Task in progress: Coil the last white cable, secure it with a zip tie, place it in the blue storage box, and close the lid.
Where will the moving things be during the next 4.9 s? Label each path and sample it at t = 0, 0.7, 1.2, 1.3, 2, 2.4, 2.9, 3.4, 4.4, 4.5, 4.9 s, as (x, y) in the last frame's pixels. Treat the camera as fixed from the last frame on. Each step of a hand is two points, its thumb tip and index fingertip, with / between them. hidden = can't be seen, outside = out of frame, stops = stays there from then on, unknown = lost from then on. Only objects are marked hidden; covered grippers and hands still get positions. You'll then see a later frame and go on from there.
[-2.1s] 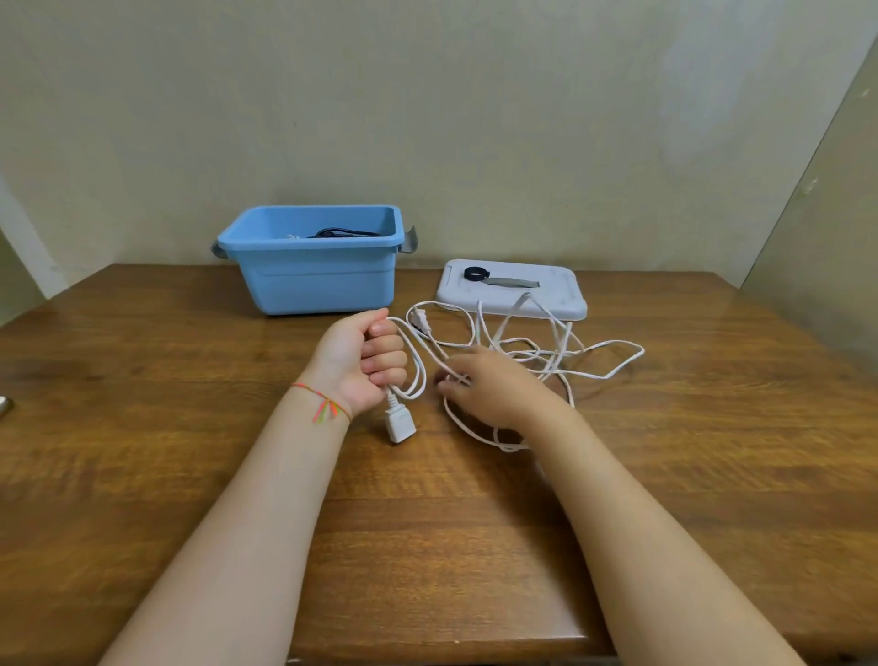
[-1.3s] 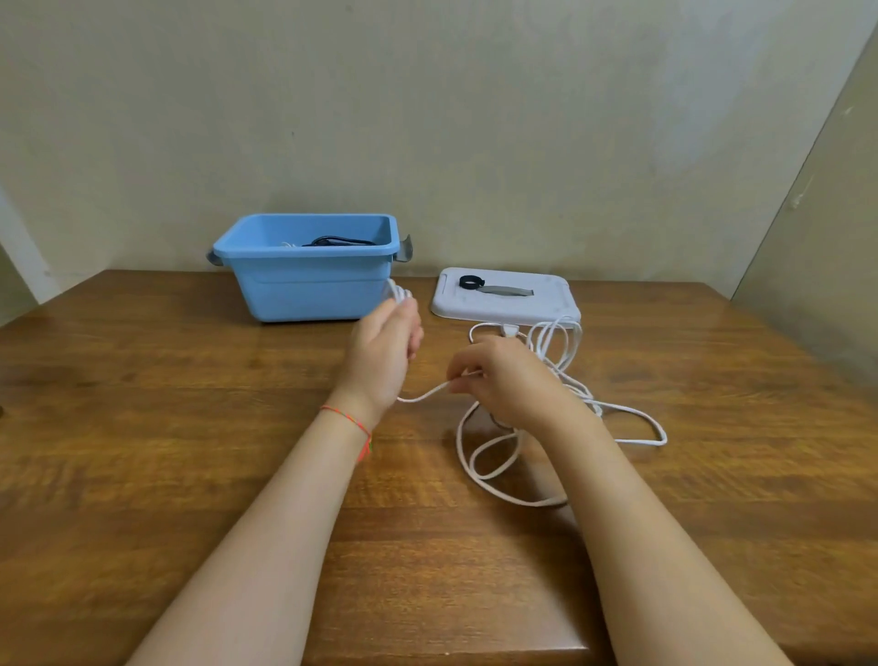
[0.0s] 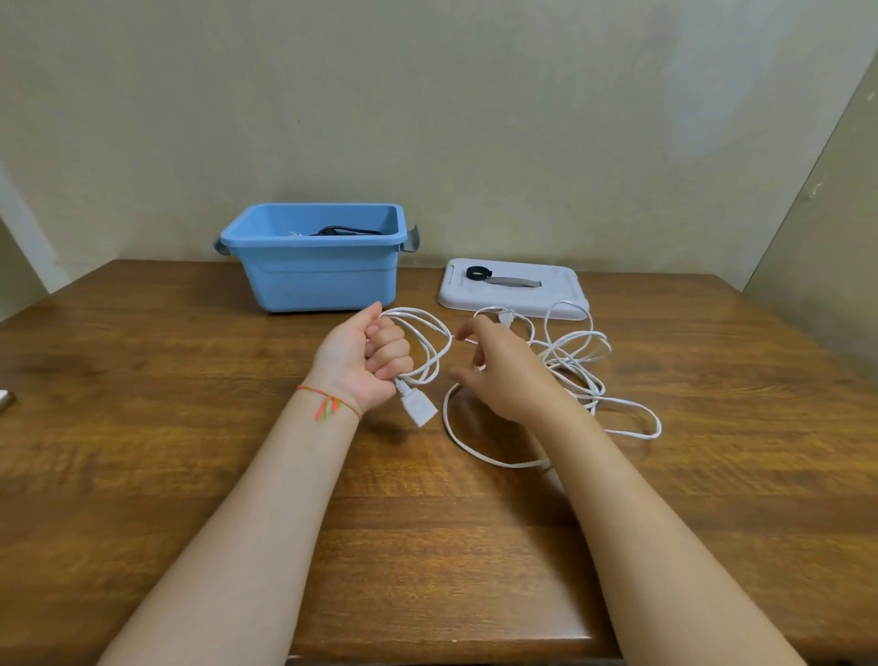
white extension cable: (480, 364) (485, 349) (483, 346) (478, 339) (489, 384) (474, 405) (464, 398) (474, 341) (503, 334) (505, 334) (467, 349)
left hand: (381, 307)/(373, 332) (372, 313)/(368, 337) (348, 310)/(346, 323) (316, 307)/(325, 317) (442, 318)/(443, 344) (469, 318)/(435, 350) (445, 310)/(428, 352) (401, 222)/(378, 264) (512, 216)/(504, 240) (508, 216)/(503, 246) (421, 208)/(415, 229)
right hand: (450, 363)/(456, 327) (521, 333)/(526, 332) (490, 334)/(498, 351) (497, 327)/(507, 329) (443, 346)/(473, 355) (468, 302)/(464, 316) (455, 331)/(456, 352) (489, 287)/(495, 316) (529, 209)/(490, 215) (531, 225)/(486, 225) (539, 290)/(540, 291)

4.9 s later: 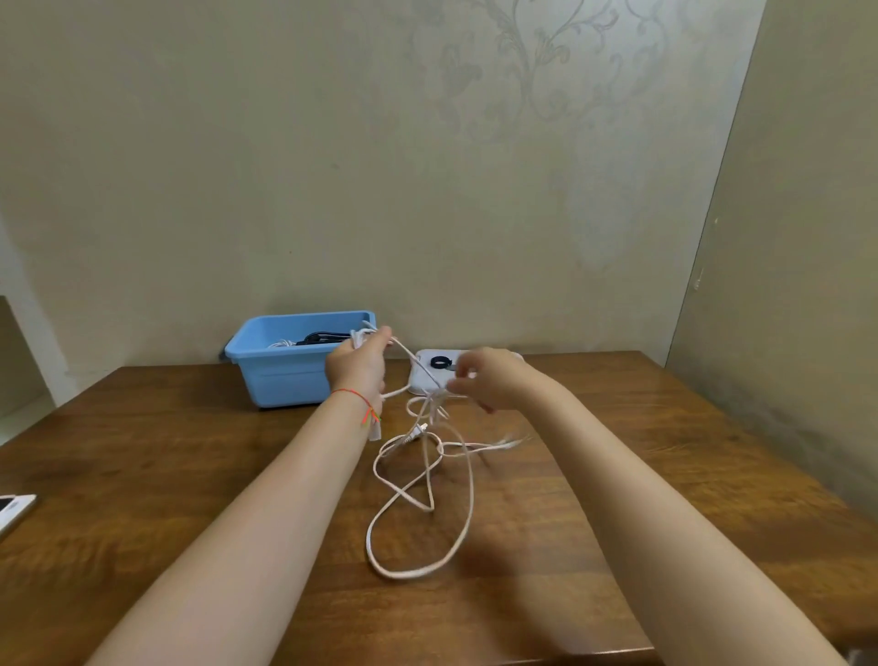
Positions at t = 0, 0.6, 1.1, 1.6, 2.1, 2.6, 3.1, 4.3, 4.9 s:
white extension cable: (423, 433) (464, 426) (447, 433) (442, 434) (446, 453) (427, 440) (426, 438) (437, 452) (433, 443)
left hand: (383, 328)/(379, 345) (390, 320)/(388, 341) (411, 380)/(400, 389) (404, 389)/(388, 404) (423, 410)/(425, 437) (380, 385)/(372, 409) (390, 385)/(390, 411) (432, 411)/(402, 438) (407, 393)/(401, 419)
right hand: (474, 383)/(477, 383) (420, 360)/(449, 378) (460, 330)/(452, 339) (420, 378)/(423, 398) (444, 407)/(434, 410) (437, 403)/(433, 410) (457, 388)/(448, 384) (421, 402)/(417, 401) (418, 405)/(418, 414)

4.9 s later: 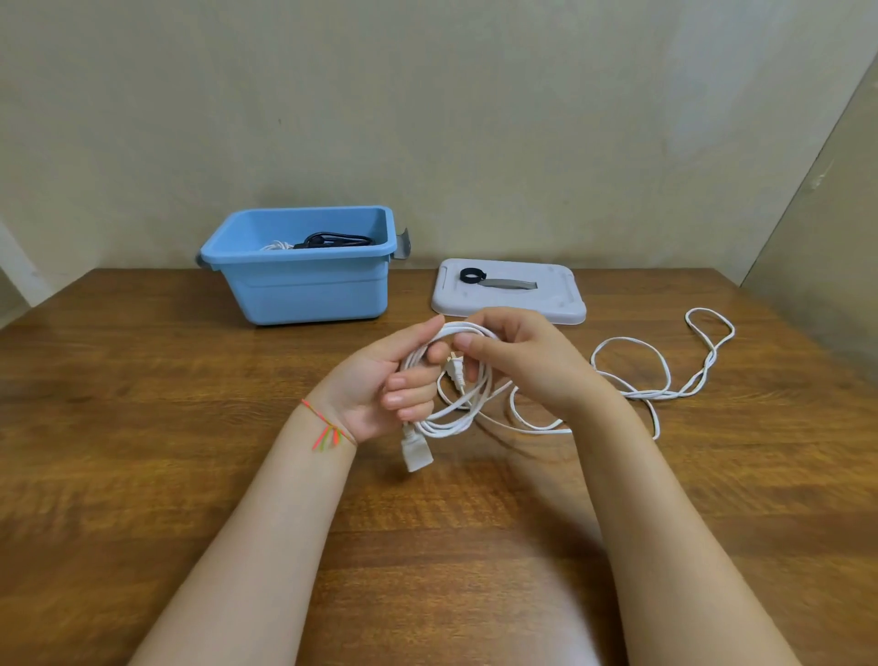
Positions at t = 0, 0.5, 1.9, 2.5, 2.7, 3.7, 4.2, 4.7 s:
white extension cable: (477, 391) (479, 399) (455, 371) (448, 366) (454, 370) (451, 373) (440, 369) (462, 379)
left hand: (442, 322)/(435, 359) (443, 326)/(422, 362) (324, 311)/(345, 310) (430, 321)/(437, 346) (445, 332)/(437, 359) (391, 300)/(371, 341) (384, 298)/(416, 321) (449, 340)/(424, 373)
right hand: (457, 339)/(457, 350) (486, 307)/(486, 322) (471, 355)/(471, 352) (451, 383)/(451, 397) (469, 359)/(459, 356) (461, 318)/(460, 349) (446, 377)/(428, 373) (443, 387)/(462, 396)

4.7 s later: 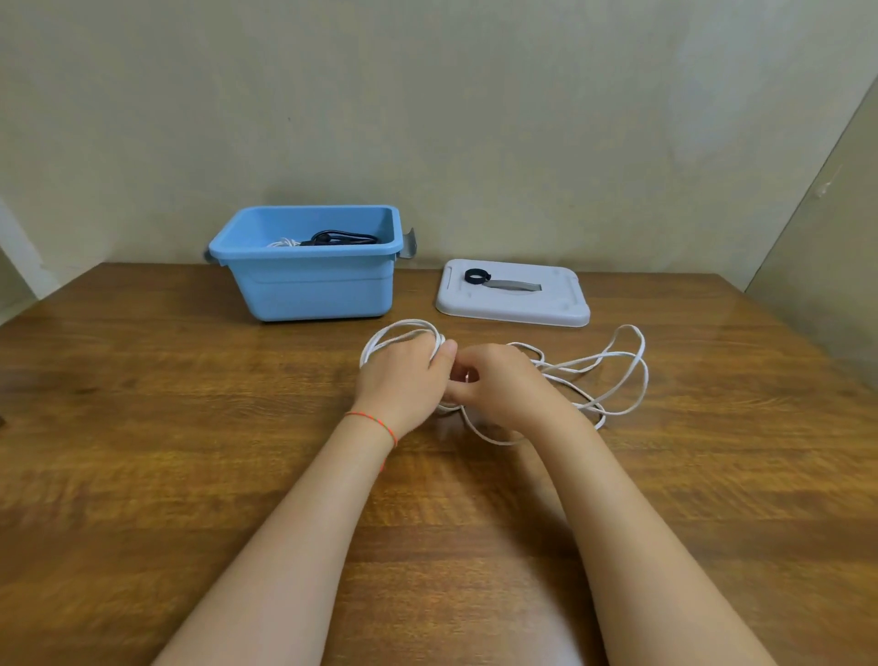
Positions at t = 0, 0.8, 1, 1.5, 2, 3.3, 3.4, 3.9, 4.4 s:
white extension cable: (466, 378) (461, 351) (464, 356) (441, 354) (450, 364) (459, 356) (455, 350) (449, 385) (413, 358)
left hand: (454, 339)/(428, 371) (421, 327)/(407, 359) (413, 327)/(394, 362) (358, 302)/(363, 334) (410, 303)/(420, 340) (399, 306)/(380, 352) (383, 301)/(367, 348) (447, 332)/(413, 366) (349, 308)/(343, 338)
right hand: (447, 386)/(466, 395) (446, 341)/(450, 349) (461, 330)/(478, 359) (486, 350)/(487, 365) (433, 368)/(430, 377) (506, 319)/(515, 352) (531, 335)/(564, 341) (455, 327)/(445, 329) (463, 361)/(464, 377)

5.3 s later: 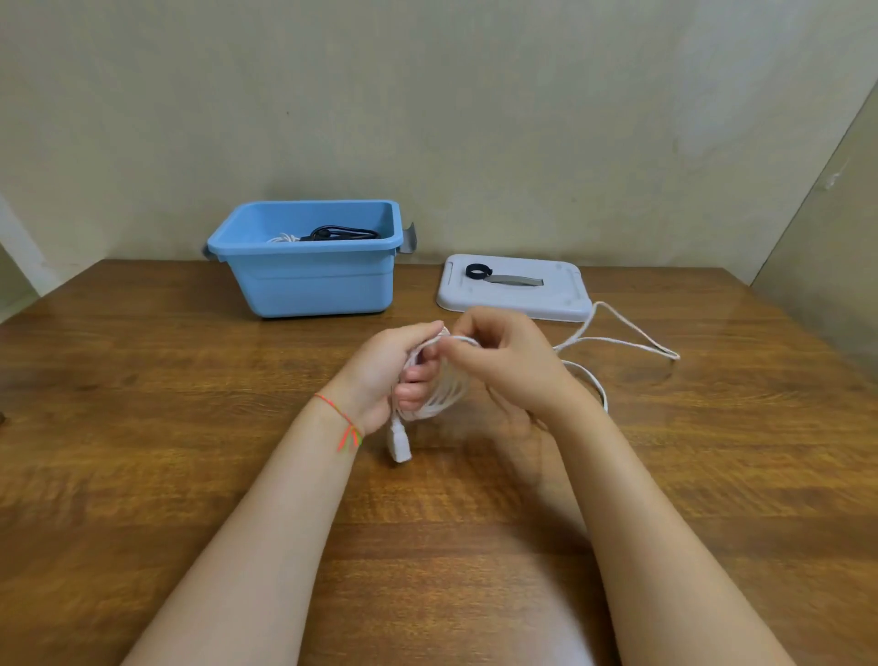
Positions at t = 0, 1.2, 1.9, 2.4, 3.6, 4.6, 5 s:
white extension cable: (446, 384) (430, 360) (447, 361) (446, 355) (405, 353) (426, 353) (413, 339)
left hand: (444, 319)/(436, 355) (403, 292)/(418, 325) (463, 338)/(434, 373) (449, 331)/(425, 370) (325, 272)/(357, 303) (443, 348)/(414, 369) (427, 323)/(407, 354)
right hand: (437, 345)/(460, 360) (427, 401)/(442, 411) (472, 357)/(462, 356) (461, 337)/(455, 342) (461, 383)/(450, 384) (536, 349)/(532, 306) (514, 353)/(506, 352)

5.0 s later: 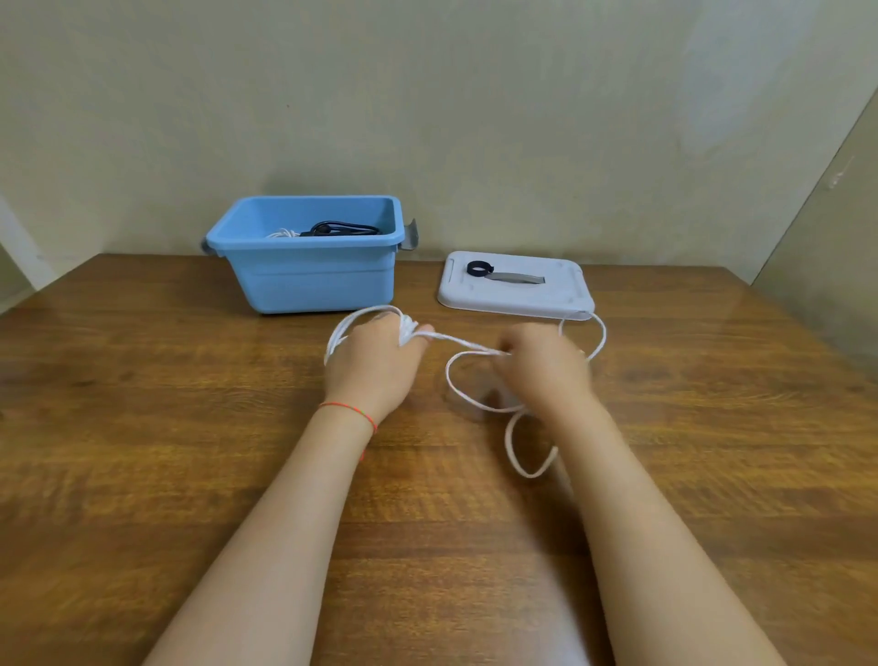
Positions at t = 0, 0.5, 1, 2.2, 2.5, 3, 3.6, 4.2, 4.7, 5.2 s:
white extension cable: (414, 336) (407, 334) (400, 333) (423, 379) (435, 364) (385, 314) (377, 332) (450, 394) (397, 351) (471, 320)
left hand: (429, 320)/(409, 352) (412, 321)/(397, 359) (396, 324)/(389, 360) (427, 304)/(432, 341) (454, 365)/(428, 379) (367, 290)/(372, 324) (347, 280)/(345, 310) (467, 324)/(433, 356) (353, 296)/(370, 314) (486, 313)/(469, 336)
right hand: (516, 352)/(508, 350) (472, 342)/(471, 312) (471, 332)/(473, 319) (417, 377)/(443, 384) (445, 372)/(476, 372) (554, 337)/(550, 327) (596, 335)/(598, 350) (468, 302)/(466, 326) (459, 367)/(460, 386) (459, 364)/(467, 381)

